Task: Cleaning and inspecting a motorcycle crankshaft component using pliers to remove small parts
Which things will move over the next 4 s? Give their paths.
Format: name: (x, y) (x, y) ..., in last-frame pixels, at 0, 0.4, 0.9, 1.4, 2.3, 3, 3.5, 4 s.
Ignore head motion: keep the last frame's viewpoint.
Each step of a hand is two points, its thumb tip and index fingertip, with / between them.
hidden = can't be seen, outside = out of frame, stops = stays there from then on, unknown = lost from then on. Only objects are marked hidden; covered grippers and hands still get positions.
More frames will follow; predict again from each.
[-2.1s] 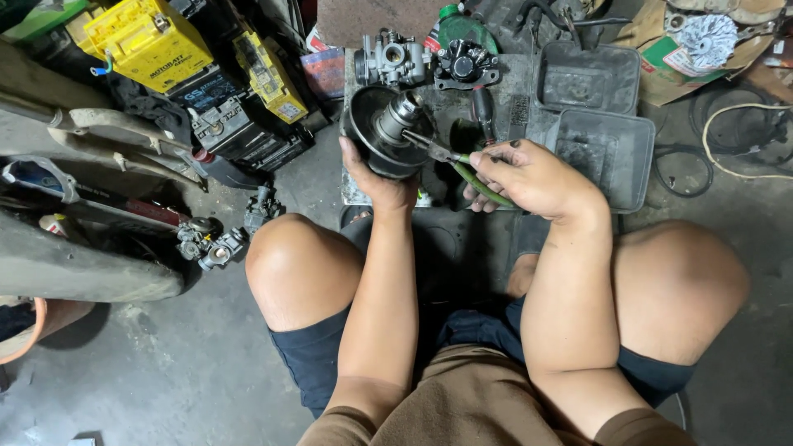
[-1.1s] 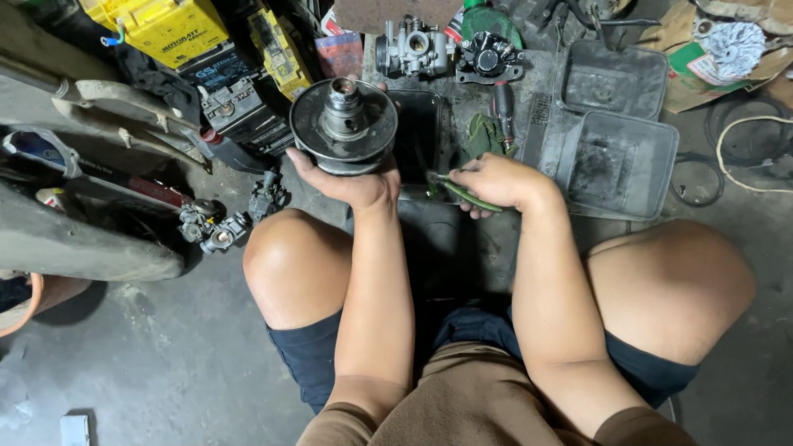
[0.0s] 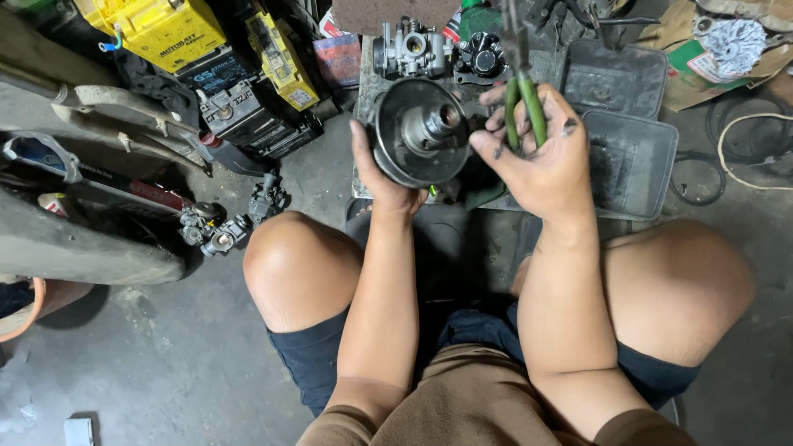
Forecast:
pulley half with long steel shaft: (444, 118) (455, 133) (474, 157) (453, 157) (456, 128) (479, 102) (423, 101) (383, 149)
pulley half with short slotted hub: (420, 130) (440, 144) (456, 156) (445, 160) (443, 143) (455, 125) (420, 128) (402, 153)
green-handled long-nose pliers: (522, 87) (506, 95) (517, 84) (536, 82) (510, 87) (541, 86) (542, 80) (518, 174)
left hand: (352, 124)/(407, 92) (371, 118)/(437, 103) (386, 117)/(454, 115) (376, 112)/(449, 114) (369, 108)/(447, 100) (379, 147)/(406, 82) (343, 127)/(418, 82) (348, 110)/(437, 82)
right hand: (480, 145)/(519, 132) (466, 160)/(484, 109) (462, 207)/(503, 93) (466, 203)/(514, 100) (436, 197)/(495, 98) (444, 164)/(520, 97) (544, 107)/(519, 96) (545, 195)/(516, 187)

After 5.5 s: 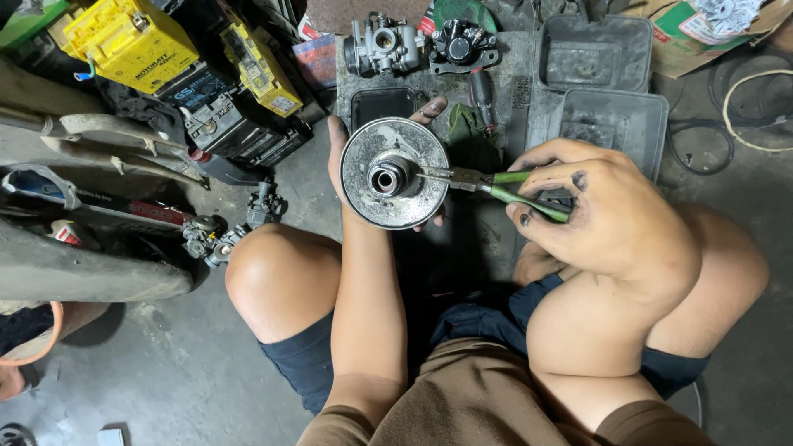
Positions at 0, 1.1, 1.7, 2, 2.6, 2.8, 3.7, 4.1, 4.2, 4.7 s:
pulley half with long steel shaft: (385, 181) (392, 186) (359, 149) (314, 124) (318, 115) (324, 116) (385, 146) (397, 143) (400, 146) (406, 146)
pulley half with short slotted hub: (398, 171) (399, 174) (375, 150) (339, 133) (340, 129) (344, 127) (397, 121) (426, 136) (431, 140) (437, 143)
green-handled long-nose pliers: (493, 185) (488, 189) (518, 147) (460, 156) (435, 178) (442, 162) (451, 138) hidden hidden hidden
left hand: (332, 109)/(444, 104) (341, 111)/(451, 115) (312, 116)/(418, 85) (295, 119)/(394, 79) (285, 122)/(369, 71) (283, 126)/(362, 71) (335, 112)/(365, 72) (378, 112)/(398, 75) (389, 113)/(408, 80) (405, 116)/(420, 83)
right hand: (521, 218)/(517, 197) (517, 220)/(504, 195) (534, 172)/(544, 154) (472, 169)/(479, 164) (431, 174)/(447, 175) (451, 151)/(460, 153) (464, 155)/(463, 124) (451, 189)/(463, 60) (436, 215)/(442, 66) (426, 196)/(427, 91)

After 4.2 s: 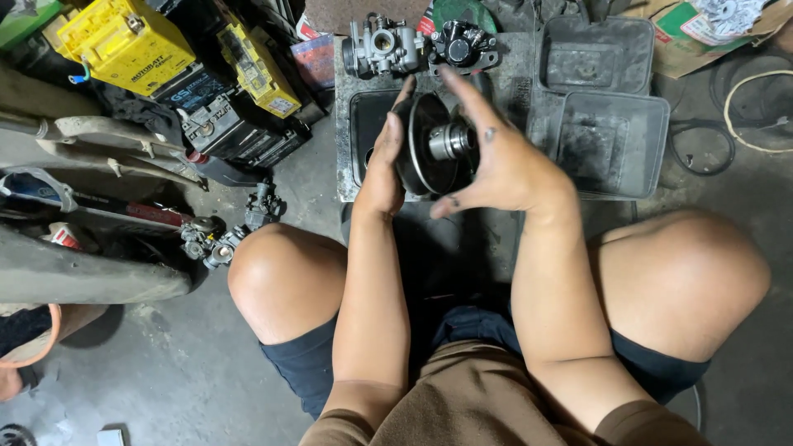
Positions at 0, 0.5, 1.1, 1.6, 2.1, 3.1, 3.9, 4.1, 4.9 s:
pulley half with long steel shaft: (404, 149) (410, 149) (418, 137) (415, 141) (409, 142) (367, 132) (379, 133) (378, 134) (316, 126)
pulley half with short slotted hub: (435, 142) (441, 146) (463, 140) (460, 141) (459, 140) (507, 96) (485, 107) (481, 109) (390, 142)
left hand: (393, 116)/(412, 82) (409, 119)/(424, 86) (431, 138)/(420, 78) (413, 126)/(418, 83) (406, 125)/(408, 84) (343, 111)/(348, 80) (366, 115)/(359, 90) (367, 114)/(359, 93) (255, 134)/(277, 64)
right hand: (440, 218)/(446, 69) (430, 199)/(432, 94) (445, 177)/(458, 88) (444, 192)/(451, 89) (444, 190)/(449, 91) (481, 142)/(519, 43) (460, 149)/(488, 54) (454, 147)/(482, 58) (372, 177)/(396, 101)

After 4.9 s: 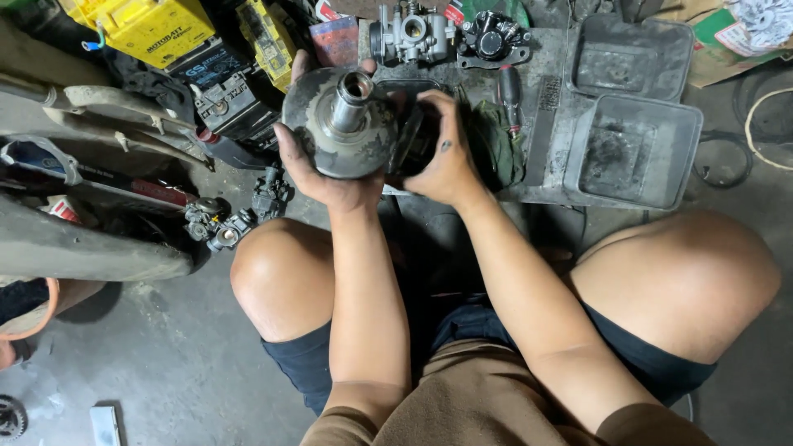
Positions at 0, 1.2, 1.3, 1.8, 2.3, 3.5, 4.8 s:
pulley half with long steel shaft: (342, 120) (357, 123) (359, 123) (360, 121) (367, 122) (354, 122) (350, 108)
wire brush with green and black handle: hidden hidden hidden hidden (434, 180) (487, 113) (447, 124)
left hand: (278, 125)/(305, 52) (302, 125)/(320, 54) (303, 125)/(321, 54) (303, 123)/(321, 54) (310, 122)/(332, 54) (269, 149)/(311, 74) (268, 121)/(309, 63)
right hand: (390, 175)/(424, 98) (378, 184)/(400, 102) (380, 183)/(399, 104) (422, 177)/(432, 104) (446, 182)/(449, 144) (497, 121)/(485, 118) (473, 133)/(459, 131)

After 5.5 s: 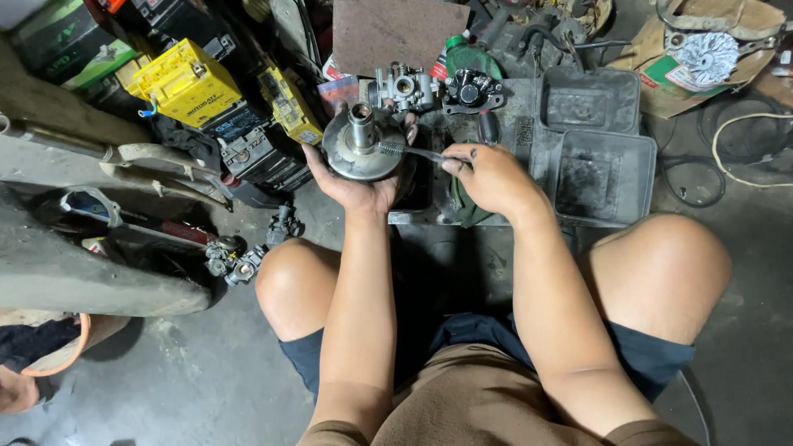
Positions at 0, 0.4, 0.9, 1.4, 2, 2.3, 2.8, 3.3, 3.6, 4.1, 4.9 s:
pulley half with long steel shaft: (363, 144) (365, 145) (379, 148) (376, 147) (362, 143) (361, 143) (353, 146) (356, 144) (355, 145) (367, 143) (379, 144)
wire brush with green and black handle: (428, 154) (431, 154) (443, 137) (441, 150) (424, 160) (416, 164) (460, 140) (444, 159) (453, 137) (439, 145) (433, 168)
left hand: (299, 142)/(341, 104) (301, 141)/(353, 108) (312, 141)/(368, 112) (312, 138)/(366, 110) (302, 148)/(344, 114) (307, 148)/(344, 111) (302, 158)/(328, 117) (302, 154)/(333, 106) (299, 155)/(333, 107) (307, 148)/(347, 108) (313, 142)/(363, 110)
right hand: (450, 159)/(444, 155) (455, 159)/(449, 154) (458, 150)/(452, 145) (459, 162)/(457, 156) (447, 168)/(444, 162) (441, 169)/(438, 164) (481, 151)/(477, 147) (461, 164)/(453, 153) (465, 145)/(467, 137) (454, 147)/(451, 147) (453, 168)/(449, 168)

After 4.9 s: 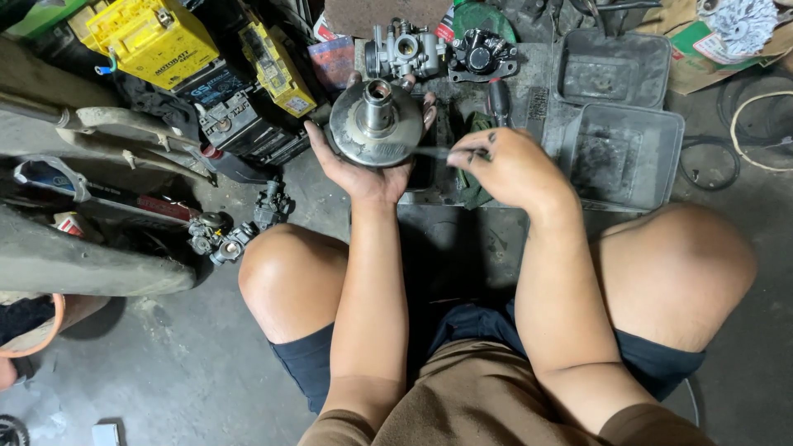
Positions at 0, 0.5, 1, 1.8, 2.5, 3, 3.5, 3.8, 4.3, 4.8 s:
pulley half with long steel shaft: (375, 123) (371, 122) (372, 122) (389, 127) (396, 129) (405, 131) (416, 138) (421, 140) (424, 144) (431, 150)
wire brush with green and black handle: (436, 151) (443, 141) (448, 126) (458, 111) (459, 111) (466, 81) (451, 83) (446, 103) (448, 107) (446, 91)
left hand: (300, 120)/(357, 82) (294, 122)/(350, 83) (296, 119)/(352, 85) (317, 112)/(388, 67) (327, 109)/(400, 72) (337, 104)/(410, 75) (350, 96)/(417, 88) (355, 96)/(421, 98) (359, 97)/(425, 101) (352, 96)/(436, 95)
right hand: (458, 152)/(454, 152) (465, 148)/(461, 148) (470, 139)/(467, 137) (483, 132)/(484, 122) (480, 130)/(483, 120) (468, 125)/(475, 105) (435, 154)/(449, 116) (442, 160)/(457, 120) (456, 152)/(468, 119) (457, 144)/(465, 118)

